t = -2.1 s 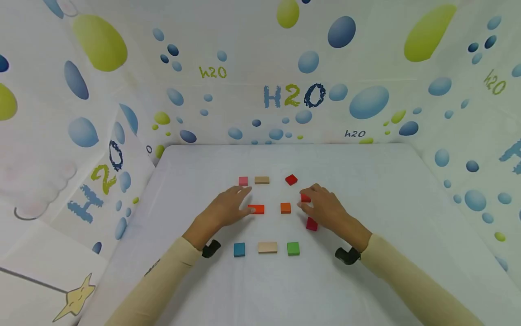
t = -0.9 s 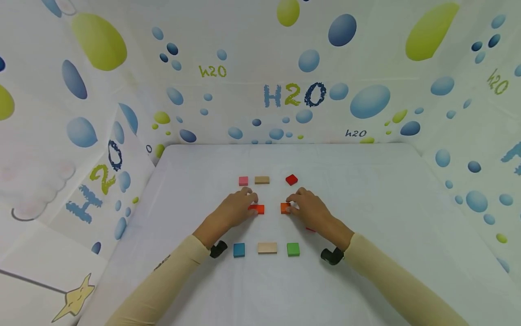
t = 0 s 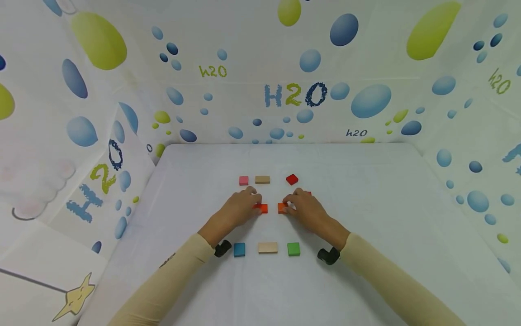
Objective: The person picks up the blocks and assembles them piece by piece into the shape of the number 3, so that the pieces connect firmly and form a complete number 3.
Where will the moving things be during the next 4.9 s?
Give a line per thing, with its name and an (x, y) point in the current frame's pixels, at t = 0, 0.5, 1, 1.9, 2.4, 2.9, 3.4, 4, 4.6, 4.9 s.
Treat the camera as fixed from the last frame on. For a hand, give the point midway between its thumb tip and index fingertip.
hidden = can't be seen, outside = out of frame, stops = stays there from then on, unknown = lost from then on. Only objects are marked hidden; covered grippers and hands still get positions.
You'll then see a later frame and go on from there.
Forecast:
red square block: (309, 194) (309, 194) (309, 194) (309, 194) (309, 194) (309, 194) (309, 194) (304, 197) (292, 200) (288, 199)
right hand: (277, 208) (272, 209) (270, 209) (268, 209) (268, 209) (283, 194) (303, 192) (302, 195) (289, 198) (284, 198)

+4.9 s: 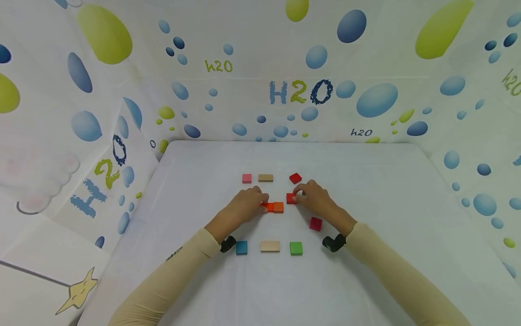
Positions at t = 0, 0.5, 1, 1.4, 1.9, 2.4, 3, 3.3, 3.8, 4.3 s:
red square block: (291, 198) (286, 197) stops
right hand: (288, 197) (282, 195) (278, 196) (278, 197) (278, 197) (278, 197) (279, 196) (283, 190) (295, 178) (293, 178)

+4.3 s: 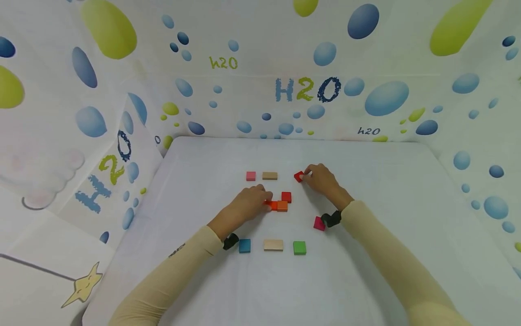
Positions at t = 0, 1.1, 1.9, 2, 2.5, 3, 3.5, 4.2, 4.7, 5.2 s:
red square block: (300, 177) (293, 180) (287, 185) stops
right hand: (298, 176) (290, 181) (284, 185) (284, 185) (283, 185) (283, 185) (282, 186) (283, 180) (280, 174) (271, 172)

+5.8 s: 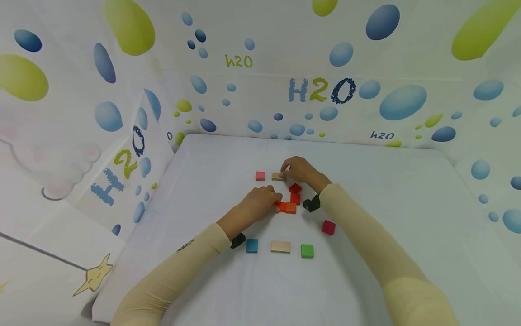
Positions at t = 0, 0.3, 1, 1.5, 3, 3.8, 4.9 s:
right hand: (275, 174) (276, 175) (275, 179) (275, 182) (277, 185) (277, 183) (263, 172)

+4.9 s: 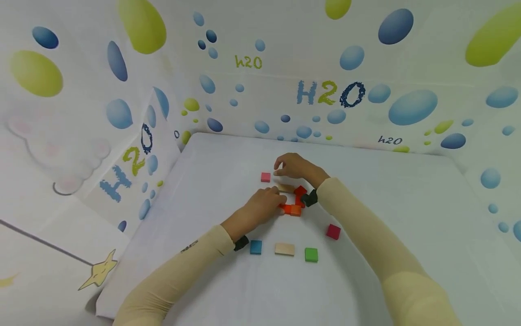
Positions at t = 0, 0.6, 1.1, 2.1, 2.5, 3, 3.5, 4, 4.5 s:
light pink square block: (265, 177) (265, 177) (268, 179) (273, 184) stops
right hand: (269, 173) (262, 175) (265, 178) (269, 183) stops

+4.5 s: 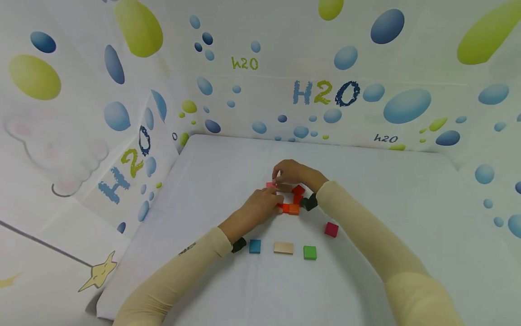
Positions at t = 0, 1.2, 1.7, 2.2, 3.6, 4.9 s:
magenta square block: (331, 229) (331, 229) (333, 228) (325, 226) (302, 225) (296, 224)
right hand: (268, 181) (326, 220) (330, 230) (321, 229) (299, 226) (293, 224)

